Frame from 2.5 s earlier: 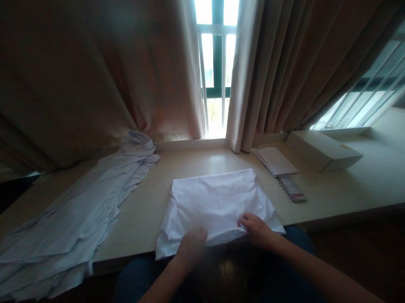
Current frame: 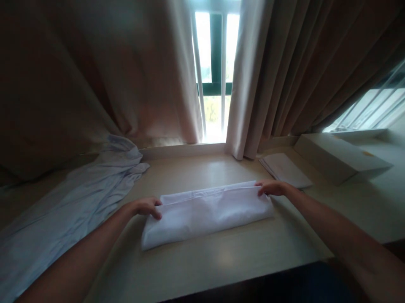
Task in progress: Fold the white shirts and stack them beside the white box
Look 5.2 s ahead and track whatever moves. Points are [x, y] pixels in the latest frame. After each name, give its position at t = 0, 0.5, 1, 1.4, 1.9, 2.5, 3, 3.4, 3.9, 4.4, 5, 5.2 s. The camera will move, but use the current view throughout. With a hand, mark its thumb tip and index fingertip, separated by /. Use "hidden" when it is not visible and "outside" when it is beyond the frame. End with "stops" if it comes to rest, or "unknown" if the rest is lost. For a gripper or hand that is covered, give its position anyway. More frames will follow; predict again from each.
white shirt: [209, 214] [210, 207] [209, 208] [209, 246] [211, 241] [209, 234] [207, 233] [208, 232] [209, 236] [210, 236] stops
left hand: [160, 216]/[161, 213] [168, 202]/[165, 200] [170, 203]/[167, 202] [153, 248]/[151, 247] [161, 237]/[161, 237] [165, 225]/[164, 227] [200, 240]/[203, 226] [225, 250]/[224, 227] [224, 247]/[224, 226] [226, 247]/[225, 225] [225, 250]/[222, 226] [205, 252]/[201, 229]
right hand: [260, 195]/[255, 192] [256, 191]/[253, 188] [254, 197]/[255, 197] [261, 213]/[262, 213] [259, 211]/[260, 210] [256, 200]/[258, 201] [253, 199]/[256, 199] [254, 197]/[257, 199] [233, 217]/[234, 201] [242, 235]/[243, 213] [260, 220]/[263, 204] unknown

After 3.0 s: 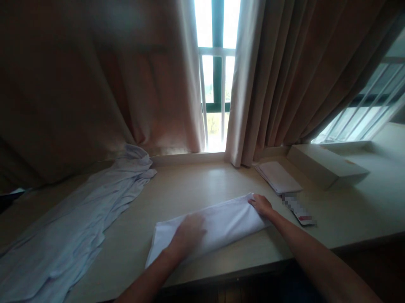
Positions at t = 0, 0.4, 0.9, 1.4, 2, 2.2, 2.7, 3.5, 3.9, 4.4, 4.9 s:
white shirt: [209, 229] [209, 229] [210, 230] [211, 230] [211, 230] [213, 231] [212, 231] [212, 228] [212, 231] [213, 245] [213, 241]
left hand: [203, 232]/[205, 222] [224, 242]/[223, 223] [223, 241]/[224, 222] [225, 241]/[225, 222] [224, 243]/[222, 222] [207, 244]/[203, 225] [171, 256]/[169, 237] [202, 230]/[201, 216] [185, 231]/[182, 216] [177, 239]/[174, 224] unknown
right hand: [249, 201]/[252, 202] [250, 200]/[253, 201] [231, 213]/[231, 200] [239, 230]/[240, 212] [255, 218]/[258, 205] unknown

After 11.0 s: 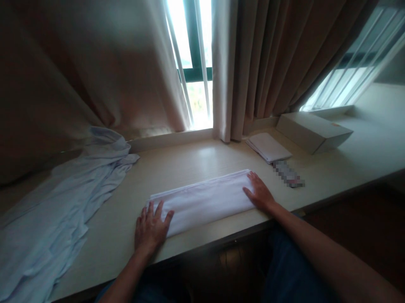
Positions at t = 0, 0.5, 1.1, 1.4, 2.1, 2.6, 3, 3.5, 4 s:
white shirt: [202, 203] [204, 203] [206, 202] [204, 202] [201, 204] [201, 208] [203, 213] [199, 215] hidden
right hand: [247, 187]/[249, 174] [258, 185]/[261, 185] [255, 181]/[253, 180] [254, 184]/[250, 181] [237, 177]/[236, 169] [233, 182]/[234, 174] [237, 189]/[237, 179] [237, 189]/[237, 179] unknown

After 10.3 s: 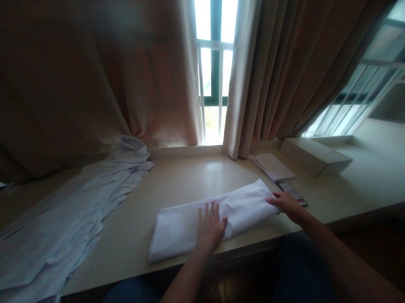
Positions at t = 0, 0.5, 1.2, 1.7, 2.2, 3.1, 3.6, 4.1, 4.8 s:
white shirt: [215, 221] [211, 221] [207, 227] [208, 220] [207, 222] [206, 222] [208, 220] [204, 222] [205, 222]
left hand: [225, 218]/[218, 205] [239, 221]/[237, 206] [193, 228]/[193, 215] [186, 238]/[186, 222] [180, 216]/[185, 220] [186, 223]/[177, 215] [193, 234]/[179, 215] [193, 240]/[189, 220] [191, 209]/[187, 199]
right hand: [266, 200]/[264, 199] [228, 195]/[227, 193] [207, 208]/[208, 206] [182, 228]/[184, 228] [194, 263]/[187, 242] [241, 231]/[239, 220] [241, 228]/[239, 215] [211, 213]/[217, 198] [212, 215]/[218, 199]

